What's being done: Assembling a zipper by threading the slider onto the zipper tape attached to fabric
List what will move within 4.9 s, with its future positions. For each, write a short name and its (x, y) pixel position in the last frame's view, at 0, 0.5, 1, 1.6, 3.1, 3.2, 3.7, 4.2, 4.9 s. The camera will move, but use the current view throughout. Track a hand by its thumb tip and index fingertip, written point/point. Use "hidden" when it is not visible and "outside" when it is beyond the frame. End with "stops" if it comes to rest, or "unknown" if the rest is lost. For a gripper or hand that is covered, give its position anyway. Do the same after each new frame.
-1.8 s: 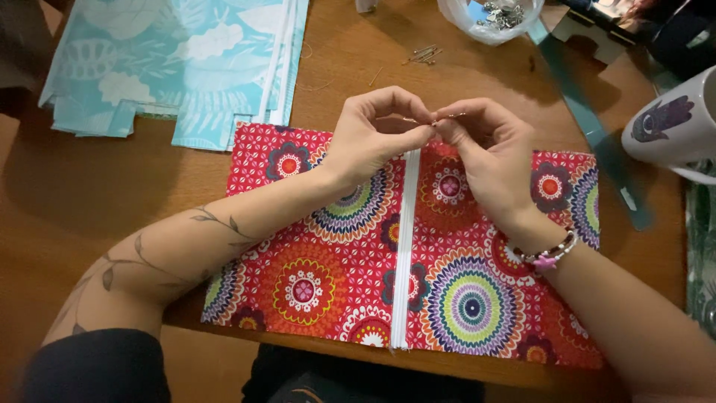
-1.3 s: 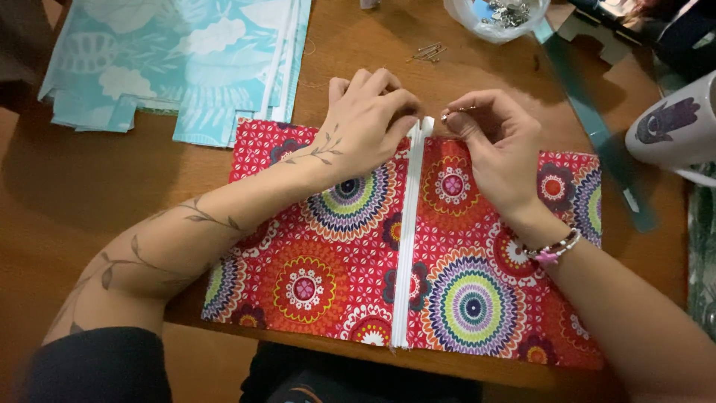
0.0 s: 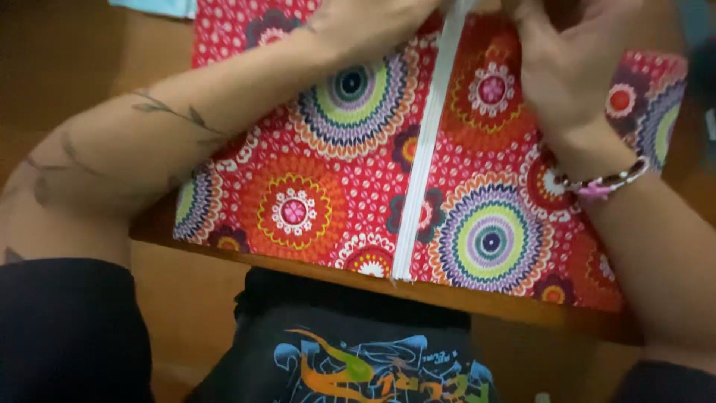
small metal zipper slider: hidden hidden outside (468, 10) outside outside outside outside outside

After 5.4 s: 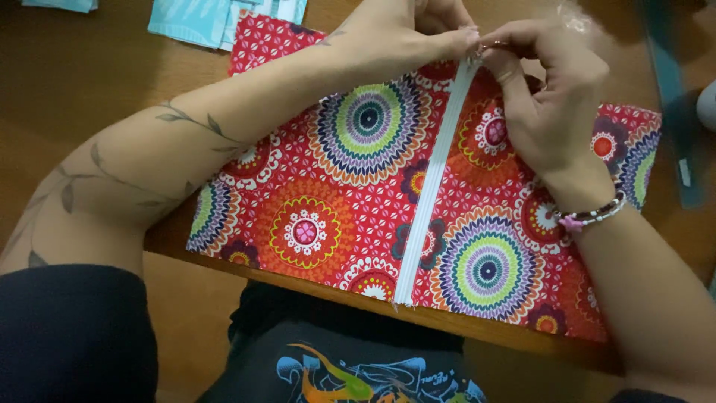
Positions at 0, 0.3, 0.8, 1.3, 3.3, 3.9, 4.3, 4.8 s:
red patterned fabric with white zipper: (431, 186) (431, 186) (434, 190) (434, 194) (438, 191) (440, 182) (443, 175) (446, 172)
small metal zipper slider: (479, 49) (478, 52) (482, 61) (482, 63) (488, 60) (488, 52) (493, 40) (502, 29)
left hand: (480, 40)/(474, 47) (478, 79)/(477, 57) (477, 66)/(480, 58) (477, 60)/(476, 61) (486, 54)/(483, 61) (489, 43)/(489, 54) (492, 41)/(487, 60) (501, 40)/(494, 49)
right hand: (488, 42)/(490, 38) (495, 36)/(489, 38) outside outside unknown

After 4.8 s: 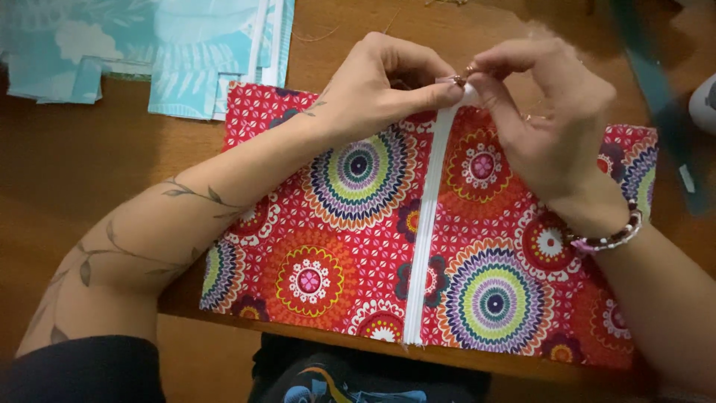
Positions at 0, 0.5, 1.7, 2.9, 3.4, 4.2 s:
small metal zipper slider: (461, 81) (447, 60) (459, 107) stops
left hand: (461, 92)/(457, 97) (455, 74)/(449, 76) (458, 93)/(455, 97) (449, 101)/(456, 89) (448, 103)/(453, 88) (451, 104)/(465, 91)
right hand: (473, 67)/(483, 60) (453, 103)/(459, 97) (457, 123)/(454, 115) (460, 114)/(466, 111) (453, 123)/(456, 115) (459, 117)/(458, 115)

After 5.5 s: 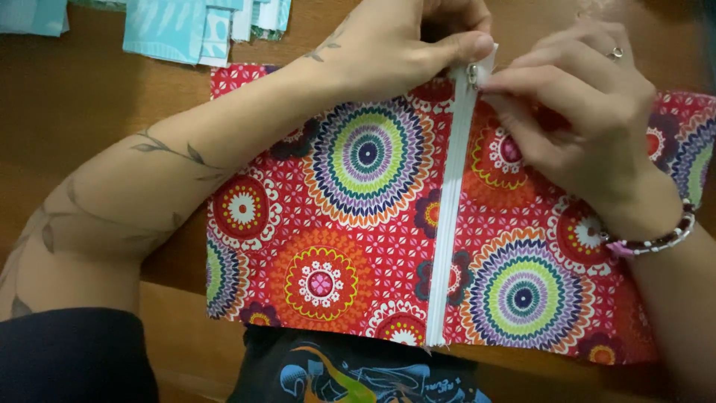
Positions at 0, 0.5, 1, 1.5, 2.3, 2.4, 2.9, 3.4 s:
red patterned fabric with white zipper: (450, 210) (450, 211) (451, 212) (449, 212) (454, 214) (455, 214) (463, 218) (465, 222)
small metal zipper slider: (473, 75) (475, 77) (479, 75) (467, 113) (469, 115) (472, 116) (480, 118) (484, 122)
left hand: (491, 42)/(480, 50) (493, 39)/(472, 57) (500, 43)/(498, 44) (495, 53)/(490, 30) (473, 67)/(465, 59) (439, 46)/(444, 46) (450, 204)/(493, 88) (457, 204)/(501, 92)
right hand: (482, 82)/(487, 85) (486, 73)/(490, 84) (506, 63)/(509, 61) (476, 118)/(482, 116) (478, 118)/(491, 114) (476, 121)/(488, 118) (488, 133)/(496, 127) (485, 134)/(493, 128)

